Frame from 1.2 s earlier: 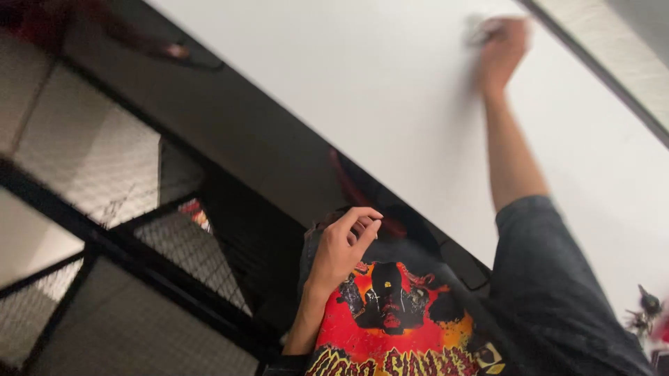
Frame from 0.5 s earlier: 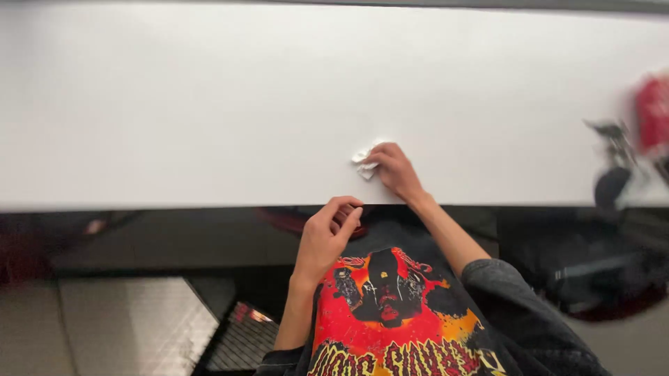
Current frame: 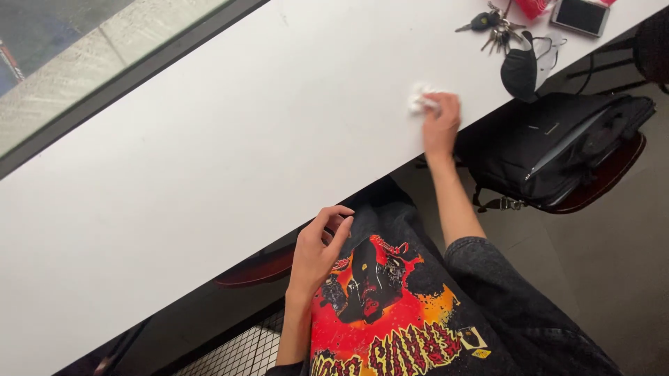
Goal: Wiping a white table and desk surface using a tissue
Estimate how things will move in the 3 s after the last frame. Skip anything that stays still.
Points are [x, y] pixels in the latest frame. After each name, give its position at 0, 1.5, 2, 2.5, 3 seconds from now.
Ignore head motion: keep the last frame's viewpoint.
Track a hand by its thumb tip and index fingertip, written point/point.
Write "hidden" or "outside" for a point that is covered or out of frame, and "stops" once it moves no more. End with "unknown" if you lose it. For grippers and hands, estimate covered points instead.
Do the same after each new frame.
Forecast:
crumpled white tissue: [422, 100] [389, 174] [532, 213] [587, 200] [626, 115]
left hand: [350, 221]/[351, 212] [442, 237]/[440, 234] [488, 254]/[483, 241] [548, 205]/[547, 195] [652, 132]/[656, 124]
right hand: [429, 109]/[424, 101] [393, 178]/[394, 177] [529, 217]/[536, 208] [585, 200]/[590, 193] [629, 114]/[634, 109]

